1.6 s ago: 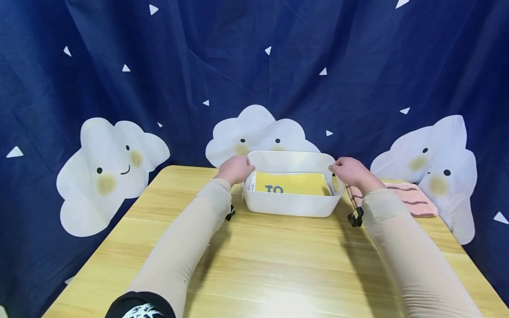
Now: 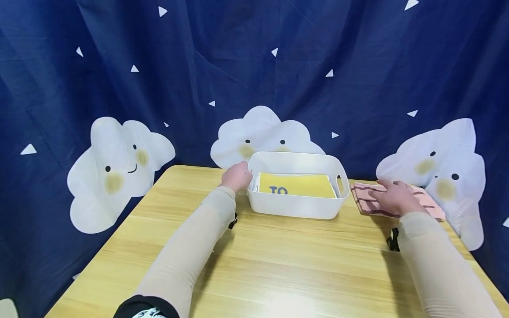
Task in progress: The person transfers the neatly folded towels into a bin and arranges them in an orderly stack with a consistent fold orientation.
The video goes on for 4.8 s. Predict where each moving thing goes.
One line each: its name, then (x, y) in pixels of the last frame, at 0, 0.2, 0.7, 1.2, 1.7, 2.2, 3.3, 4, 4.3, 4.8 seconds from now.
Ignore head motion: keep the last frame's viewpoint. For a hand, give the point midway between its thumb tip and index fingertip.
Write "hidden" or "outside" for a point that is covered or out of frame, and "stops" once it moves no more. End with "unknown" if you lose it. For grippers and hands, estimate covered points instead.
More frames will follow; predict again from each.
pink folded towel with wavy stripes: (398, 201) (398, 200) (398, 202) (398, 204) (405, 223) (416, 251) (364, 246) (321, 245) (304, 245) (297, 243)
right hand: (374, 186) (374, 187) (371, 197) (371, 199) (378, 220) (387, 246) (340, 246) (300, 248) (285, 250) (278, 248)

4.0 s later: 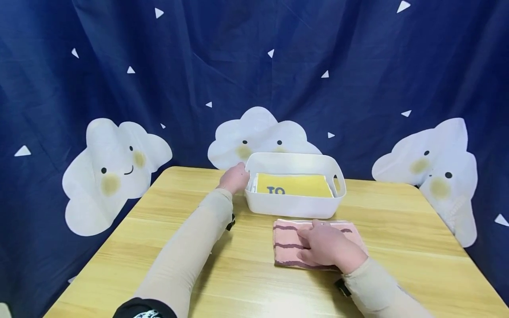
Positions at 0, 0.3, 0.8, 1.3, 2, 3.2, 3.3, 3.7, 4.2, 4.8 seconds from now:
pink folded towel with wavy stripes: (319, 244) (302, 244) (294, 243) (295, 244) (295, 244) (294, 243) (294, 243) (293, 234) (294, 222) (295, 213)
left hand: (244, 172) (244, 172) (244, 172) (244, 174) (248, 214) (254, 242) (254, 240) (253, 230) (249, 218) (250, 209)
right hand: (298, 247) (283, 249) (276, 247) (288, 246) (330, 230) (327, 241) (326, 238) (328, 231) (330, 216) (334, 204)

